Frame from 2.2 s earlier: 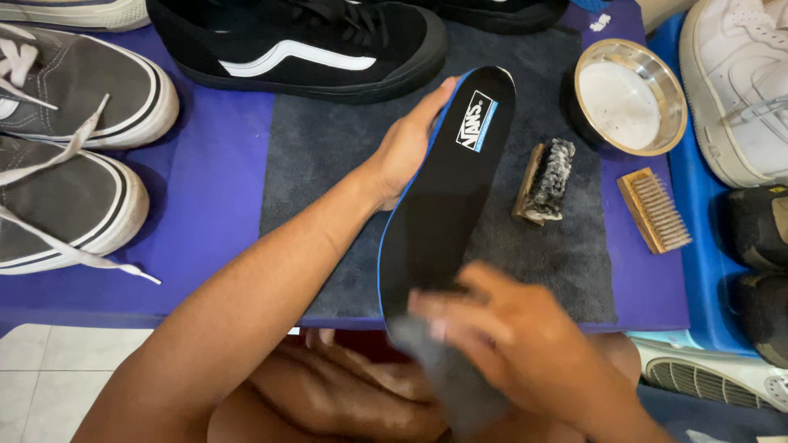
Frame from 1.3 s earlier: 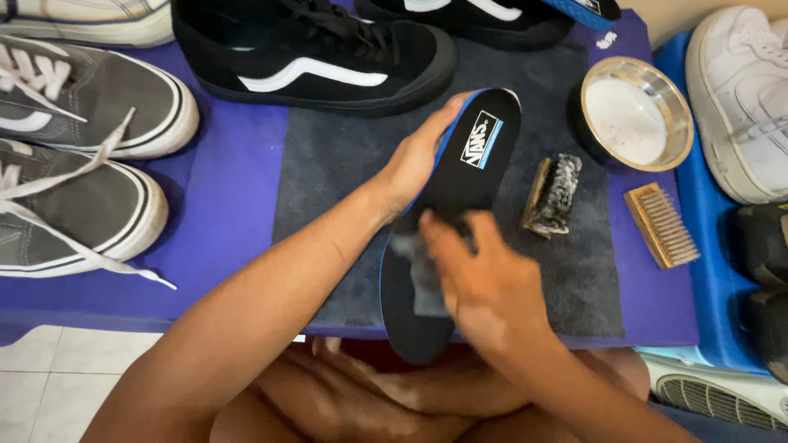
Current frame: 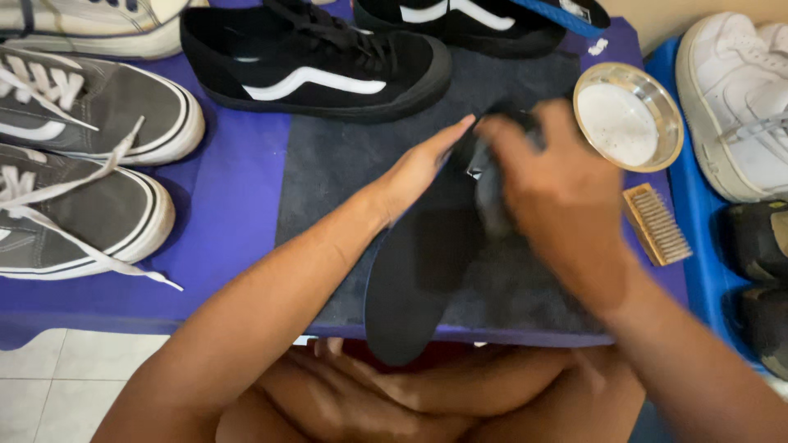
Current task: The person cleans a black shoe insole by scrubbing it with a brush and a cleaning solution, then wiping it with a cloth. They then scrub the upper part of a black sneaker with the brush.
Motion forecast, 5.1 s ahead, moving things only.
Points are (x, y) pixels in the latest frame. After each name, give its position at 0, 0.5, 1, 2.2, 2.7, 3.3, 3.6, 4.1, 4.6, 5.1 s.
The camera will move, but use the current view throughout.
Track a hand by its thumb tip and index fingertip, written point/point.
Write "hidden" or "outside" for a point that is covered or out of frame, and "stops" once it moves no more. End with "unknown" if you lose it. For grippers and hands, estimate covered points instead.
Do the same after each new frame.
black Vans insole with blue edge: (438, 234) (440, 215) (442, 208) (442, 207) (437, 186) (406, 229) (403, 231) (409, 231) (357, 150) (303, 66)
gray cloth with black trim: (492, 172) (412, 278) (536, 355) (592, 282) (579, 291) stops
black sneaker with white stripe: (318, 64) (318, 64) (318, 64) (318, 64) (318, 64) (347, 70) (342, 66) (359, 8) (345, 98) (475, 193)
left hand: (468, 120)/(499, 131) (455, 106)/(496, 94) (437, 92)/(468, 105) (447, 88)/(485, 105) (395, 55)/(404, 65) outside (341, 7)/(331, 1) outside outside (593, 94)/(510, 107)
right hand: (502, 152)/(478, 126) (423, 283)/(410, 253) (525, 344)/(497, 297) (532, 301)/(585, 243) (495, 271)/(519, 235) (503, 273)/(516, 248) (499, 273)/(508, 250) (504, 269)/(507, 245) (426, 162)/(426, 136) (549, 251)/(628, 182)

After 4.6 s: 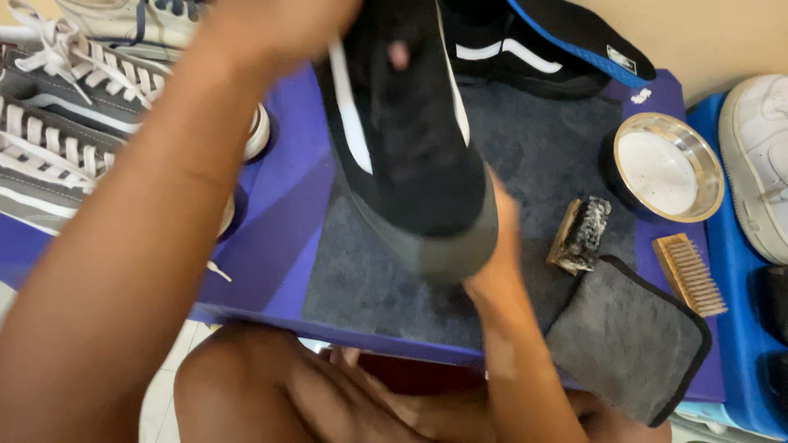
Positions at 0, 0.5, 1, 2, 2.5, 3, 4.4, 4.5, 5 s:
black Vans insole with blue edge: (418, 181) (383, 97) stops
black sneaker with white stripe: (404, 123) (513, 223) (499, 213) (503, 215) (505, 206) (501, 212) (507, 218) (498, 220) (496, 216)
wooden brush with soapy black bristles: (580, 233) (580, 233) (580, 233) (595, 237) (597, 241) (593, 243) (590, 160) (538, 205) (529, 215)
left hand: (466, 9)/(495, 18) (641, 143)/(558, 146) (616, 155)/(573, 178) (548, 123)/(531, 127) (523, 173)/(517, 181) (538, 159)/(501, 175) (557, 93)/(535, 190) (553, 95)/(522, 183) (556, 94)/(545, 178)
right hand: (467, 187)/(469, 163) (578, 287)/(666, 229) (545, 282)/(620, 215) (547, 269)/(621, 209) (545, 274)/(625, 216) (554, 293)/(631, 204) (538, 214)/(615, 130) (521, 237)/(588, 138) (517, 246)/(578, 147)

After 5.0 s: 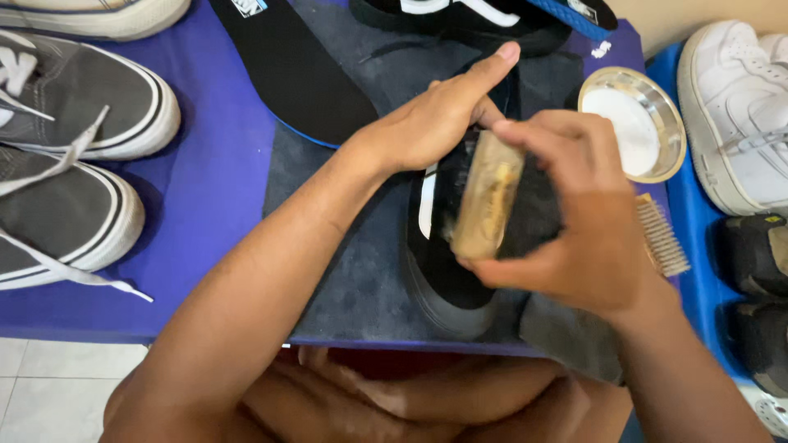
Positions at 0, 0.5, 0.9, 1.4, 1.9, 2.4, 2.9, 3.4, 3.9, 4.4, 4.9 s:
black sneaker with white stripe: (449, 199) (453, 203) (460, 202) (461, 198) (459, 198) (461, 199) (463, 208) (461, 210) (459, 217) (461, 196) (460, 196)
wooden brush with soapy black bristles: (486, 196) (497, 175) (620, 127) (588, 159) (596, 156) (593, 155) (587, 156) (590, 154) (591, 153) (593, 153) (597, 151)
left hand: (508, 48)/(502, 150) (508, 52)/(479, 147) (516, 72)/(471, 162) (490, 119)/(468, 135) (444, 162)/(484, 128) (457, 134)/(490, 115) (539, 137)/(510, 112) (494, 169)/(534, 118) (503, 195)/(548, 122) (470, 163)/(495, 114) (451, 154)/(474, 133)
right hand: (477, 229)/(536, 112) (491, 202)/(559, 87) (582, 187)/(697, 87) (590, 192)/(628, 129) (602, 189)/(632, 129) (597, 187)/(630, 129) (591, 188)/(624, 130) (596, 186)/(629, 128) (597, 184)/(628, 128) stops

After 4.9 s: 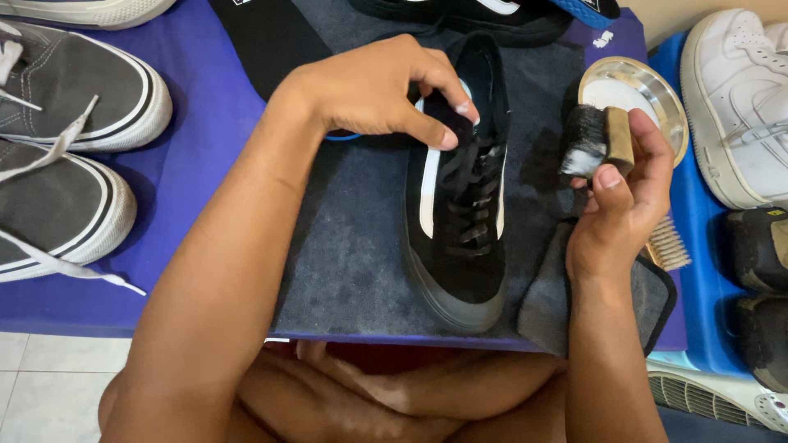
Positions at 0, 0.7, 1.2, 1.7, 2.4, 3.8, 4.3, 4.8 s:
wooden brush with soapy black bristles: (598, 141) (600, 141) (600, 141) (598, 143) (493, 211) (480, 217) (535, 172) (520, 150)
left hand: (448, 144)/(473, 123) (456, 121)/(465, 123) (434, 163)/(463, 124) (553, 114)/(505, 124) (513, 41)/(533, 28) (508, 41)/(524, 17) (533, 63)/(562, 48) (529, 66)/(553, 51)
right hand: (603, 172)/(636, 118) (604, 171)/(636, 117) (603, 170)/(635, 118) (603, 173)/(638, 121) (475, 240)/(541, 142) (479, 275)/(493, 167) (504, 226)/(563, 124) (490, 225)/(540, 127)

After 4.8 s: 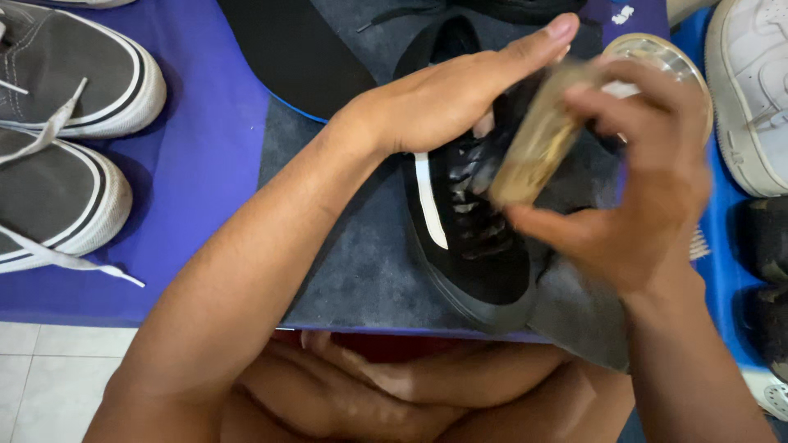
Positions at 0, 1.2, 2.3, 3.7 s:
gray cloth with black trim: (579, 302) (579, 302) (579, 302) (474, 236)
black sneaker with white stripe: (465, 185) (468, 189) (476, 193) (453, 160)
wooden brush with soapy black bristles: (537, 135) (524, 217) (544, 148) (558, 153)
left hand: (550, 42)/(574, 28) (583, 70)/(610, 59) outside/(576, 53) (528, 23)/(540, 5)
right hand: (503, 216)/(559, 110) (512, 274)/(549, 162) (533, 193)/(574, 125) (508, 298)/(463, 217)

